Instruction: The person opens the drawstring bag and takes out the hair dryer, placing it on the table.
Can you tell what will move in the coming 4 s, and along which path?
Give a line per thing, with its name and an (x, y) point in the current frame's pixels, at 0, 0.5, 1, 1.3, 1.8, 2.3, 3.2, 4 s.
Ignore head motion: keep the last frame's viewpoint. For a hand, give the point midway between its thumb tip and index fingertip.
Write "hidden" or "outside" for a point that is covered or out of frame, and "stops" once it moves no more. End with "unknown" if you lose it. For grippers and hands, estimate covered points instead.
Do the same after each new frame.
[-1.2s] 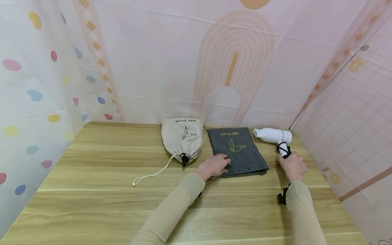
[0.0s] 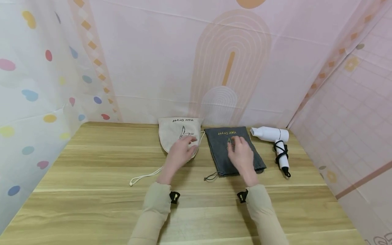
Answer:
left hand: (189, 143) (168, 151) (170, 153) (170, 153) (169, 154) (168, 154) (168, 155) (162, 154)
right hand: (220, 141) (190, 149) (180, 154) (179, 154) (181, 155) (183, 155) (183, 157) (188, 154)

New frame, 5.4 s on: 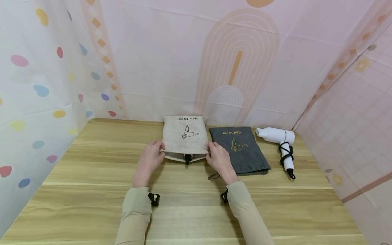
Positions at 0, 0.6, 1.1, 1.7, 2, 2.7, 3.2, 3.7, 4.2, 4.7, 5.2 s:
pink hair dryer: hidden hidden hidden hidden hidden hidden hidden (184, 150) (177, 154) (174, 155) (170, 156)
left hand: (155, 151) (155, 152) (154, 152) (164, 158) (176, 163) (181, 150) (180, 148) (174, 150) (166, 153) (164, 153) (162, 155)
right hand: (199, 152) (202, 151) (202, 153) (196, 150) (195, 141) (195, 139) (194, 142) (196, 144) (196, 145) (192, 143) (198, 140)

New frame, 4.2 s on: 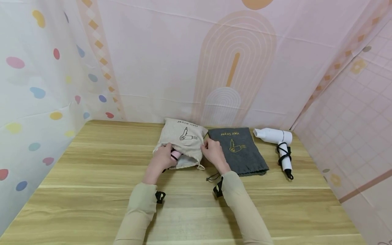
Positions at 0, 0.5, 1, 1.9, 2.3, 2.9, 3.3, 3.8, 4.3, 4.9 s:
beige drawstring bag: (183, 141) (181, 142) (181, 145) (181, 150) (181, 150) (182, 152) (182, 154) (187, 163) (187, 164) (188, 160)
pink hair dryer: (176, 155) (172, 157) (169, 158) (163, 158) (159, 158) (158, 159) (157, 159) (159, 161) stops
left hand: (165, 155) (162, 155) (160, 156) (155, 157) (150, 159) (149, 162) (148, 158) (150, 161) (152, 161) (146, 163)
right hand: (194, 147) (190, 145) (196, 142) (201, 148) (203, 146) (201, 150) (202, 155) (199, 143) (195, 144) (204, 138)

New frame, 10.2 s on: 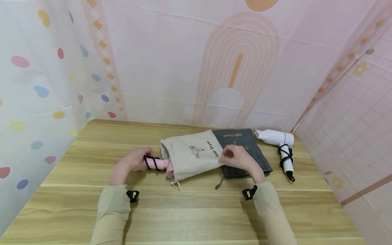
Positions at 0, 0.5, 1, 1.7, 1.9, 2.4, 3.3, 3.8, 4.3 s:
beige drawstring bag: (195, 155) (196, 157) (196, 158) (202, 158) (202, 158) (207, 157) stops
left hand: (140, 164) (141, 164) (141, 164) (138, 163) (137, 164) (134, 163) (136, 163) (133, 164) (132, 166)
right hand: (211, 158) (210, 144) (210, 145) (218, 142) (219, 143) (223, 142) (201, 155) (193, 163) (193, 163)

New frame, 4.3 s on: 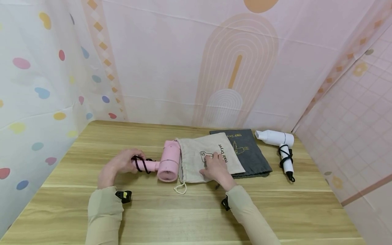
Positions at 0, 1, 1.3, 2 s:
beige drawstring bag: (206, 157) (204, 156) (195, 158) (185, 159)
pink hair dryer: (165, 163) (157, 154) (160, 150) (147, 138)
left hand: (133, 166) (123, 160) (128, 158) (123, 154)
right hand: (194, 164) (190, 162) (186, 164) (178, 169)

